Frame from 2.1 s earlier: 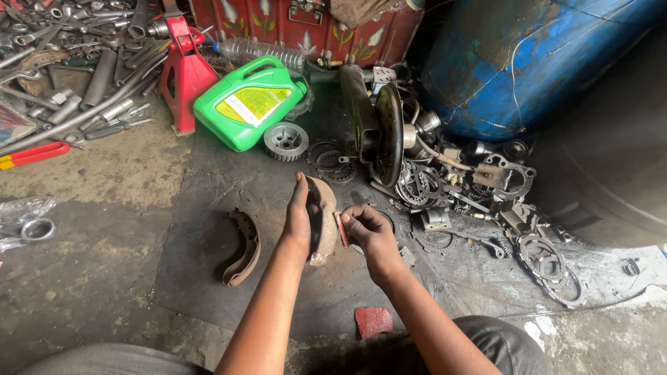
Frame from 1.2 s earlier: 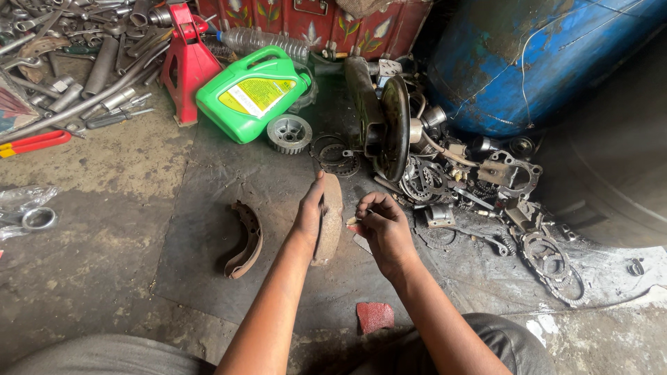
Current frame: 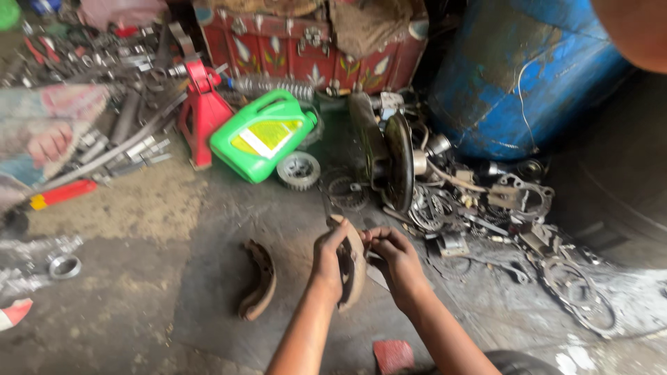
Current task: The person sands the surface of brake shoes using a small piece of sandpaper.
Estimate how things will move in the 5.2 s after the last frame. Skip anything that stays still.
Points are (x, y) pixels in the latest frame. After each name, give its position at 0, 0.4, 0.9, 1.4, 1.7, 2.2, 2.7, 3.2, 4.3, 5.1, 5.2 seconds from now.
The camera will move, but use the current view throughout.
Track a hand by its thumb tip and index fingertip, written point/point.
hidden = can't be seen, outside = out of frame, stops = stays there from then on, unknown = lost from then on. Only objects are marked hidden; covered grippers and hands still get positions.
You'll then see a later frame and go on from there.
curved rusty brake shoe: (354, 261) (357, 265) (353, 268) (345, 264) (348, 266) (356, 274) (348, 258) (348, 254) (359, 278) (345, 284) (348, 281)
small folded piece of sandpaper: (368, 245) (372, 243) (371, 240) (382, 239) (376, 235) (360, 238) (363, 246) (383, 235) (368, 238) (346, 251) (352, 245)
left hand: (343, 223)/(359, 235) (344, 223)/(360, 236) (342, 228)/(353, 240) (334, 228)/(352, 240) (339, 227)/(347, 235) (346, 226)/(361, 249) (343, 216)/(354, 253) (333, 214)/(350, 235) (367, 232)/(378, 246) (353, 230)/(363, 247) (353, 230)/(363, 246)
right hand: (375, 240)/(368, 236) (366, 250)/(372, 246) (372, 244)/(378, 239) (380, 235)/(384, 234) (372, 237)/(376, 238) (363, 240)/(359, 232) (367, 248)/(365, 245) (381, 239)/(380, 237) (384, 245)/(375, 238) (359, 253)/(351, 248) (367, 247)/(356, 242)

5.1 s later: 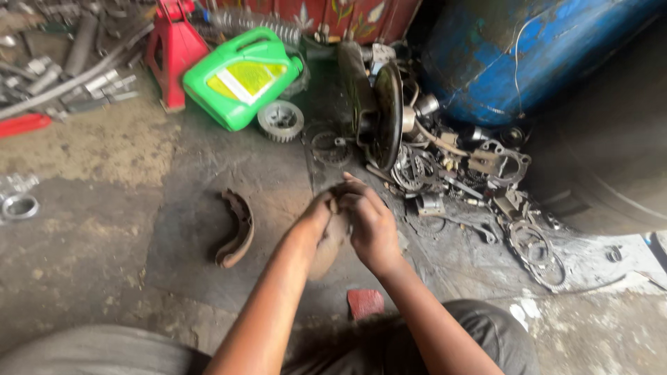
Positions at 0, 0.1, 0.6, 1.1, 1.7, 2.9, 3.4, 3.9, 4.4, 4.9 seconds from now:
small folded piece of sandpaper: (337, 204) (343, 199) (331, 197) (326, 209) (341, 190) (356, 196) (349, 197) (347, 207) (339, 209) (346, 188)
left hand: (342, 186)/(352, 203) (342, 186)/(352, 202) (332, 185)/(339, 196) (334, 183)/(345, 192) (333, 184)/(346, 197) (339, 188)/(351, 204) stops
right hand: (349, 207)/(342, 201) (358, 202)/(347, 196) (350, 212)/(336, 200) (341, 225)/(327, 214) (358, 202)/(346, 192) (362, 213)/(354, 203) (360, 219)/(349, 210) (363, 215)/(352, 206) (359, 207)/(349, 196) (362, 206)/(354, 202)

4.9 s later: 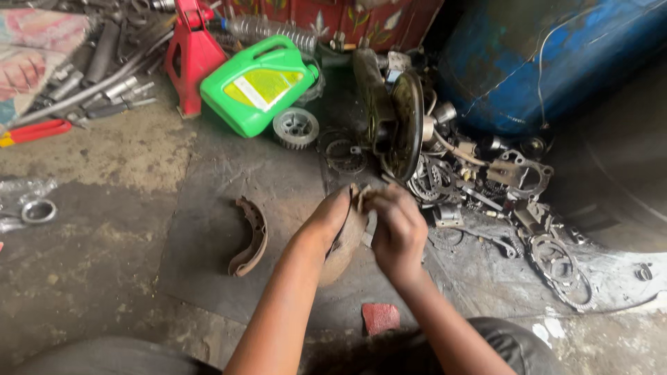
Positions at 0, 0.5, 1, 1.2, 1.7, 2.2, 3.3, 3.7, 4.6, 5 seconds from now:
small folded piece of sandpaper: (363, 198) (368, 205) (352, 237) (371, 205) (390, 209) (349, 226) (369, 206) (358, 215) (365, 220) (365, 196)
right hand: (379, 216)/(371, 212) (387, 225)/(375, 222) (377, 238)/(367, 235) (382, 216)/(373, 216) (393, 214)/(388, 214) (364, 224)/(349, 223) (382, 209)/(368, 211) (374, 238)/(370, 237) (388, 237)/(370, 233) (386, 218)/(374, 209)

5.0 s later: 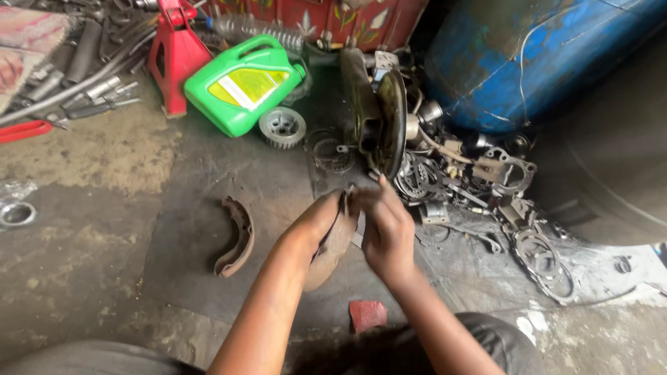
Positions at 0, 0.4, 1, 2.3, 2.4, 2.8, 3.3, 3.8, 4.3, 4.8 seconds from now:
curved rusty brake shoe: (333, 242) (328, 253) (328, 254) (331, 251) (339, 253) (332, 249) (333, 250) (326, 241) stops
small folded piece of sandpaper: (352, 199) (338, 245) (341, 239) (343, 239) (349, 212) (349, 225) (350, 208) (339, 221) (347, 201) (350, 200)
right hand: (373, 221)/(360, 213) (362, 240)/(349, 228) (362, 238)/(345, 235) (361, 251)/(348, 248) (366, 228)/(356, 223) (364, 230)/(349, 220) (362, 224)/(349, 214) (361, 235)/(341, 232) (364, 210)/(352, 204) (366, 206)/(356, 204)

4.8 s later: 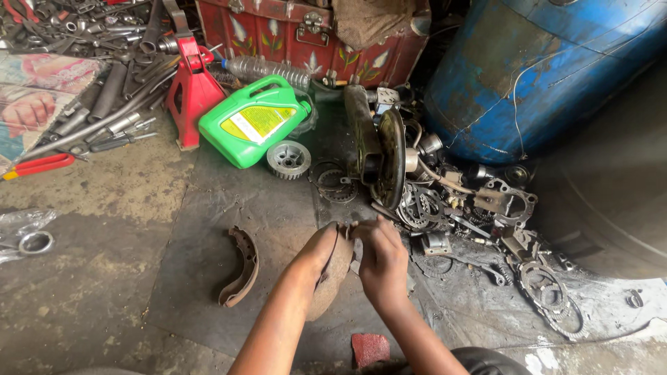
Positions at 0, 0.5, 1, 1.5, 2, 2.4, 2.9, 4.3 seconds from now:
curved rusty brake shoe: (332, 274) (330, 270) (329, 271) (332, 274) (327, 276) (330, 270) (303, 240) (314, 237)
small folded piece of sandpaper: (351, 230) (346, 242) (343, 254) (341, 235) (337, 253) (350, 238) (354, 244) hidden
left hand: (346, 226)/(350, 238) (341, 224)/(349, 238) (341, 223)/(348, 238) (345, 224)/(351, 240) (347, 220)/(350, 237) (344, 215)/(348, 233) (302, 183)/(311, 200) (293, 185)/(303, 218)
right hand: (367, 237)/(356, 234) (364, 247)/(351, 246) (361, 260)/(346, 260) (351, 250)/(342, 251) (368, 254)/(348, 253) (364, 264)/(349, 252) (367, 248)/(354, 244) (345, 238)/(341, 268)

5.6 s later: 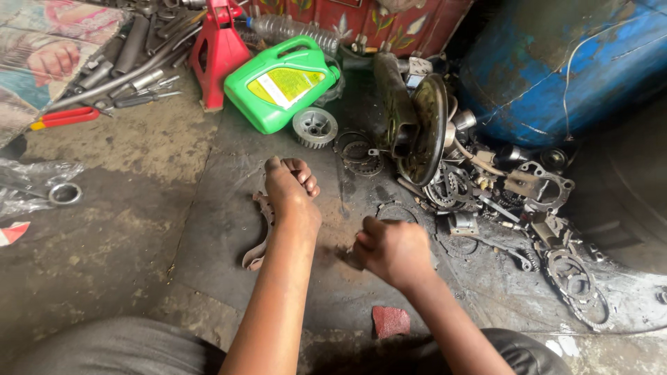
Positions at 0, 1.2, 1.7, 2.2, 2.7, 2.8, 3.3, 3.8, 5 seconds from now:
curved rusty brake shoe: (356, 256) (393, 234) (401, 178) (388, 161) (412, 194) (422, 207) (417, 202) (420, 188) (419, 188)
small folded piece of sandpaper: hidden hidden hidden (401, 204) hidden hidden hidden (460, 205) (428, 195)
left hand: (274, 157)/(297, 166) (339, 160)/(353, 180) (384, 160)/(410, 164) (404, 193)/(405, 193) (409, 228)/(394, 221) (411, 234)/(397, 225) (410, 226)/(397, 221) (418, 216)/(410, 217) (410, 182)/(418, 215)
right hand: (357, 233)/(373, 239) (429, 194)/(426, 208) (442, 189)/(442, 204) (406, 199)/(396, 202) (427, 184)/(430, 192) (443, 172)/(434, 189) (417, 191)/(407, 197) (490, 179)/(466, 199) (427, 194)/(421, 191)

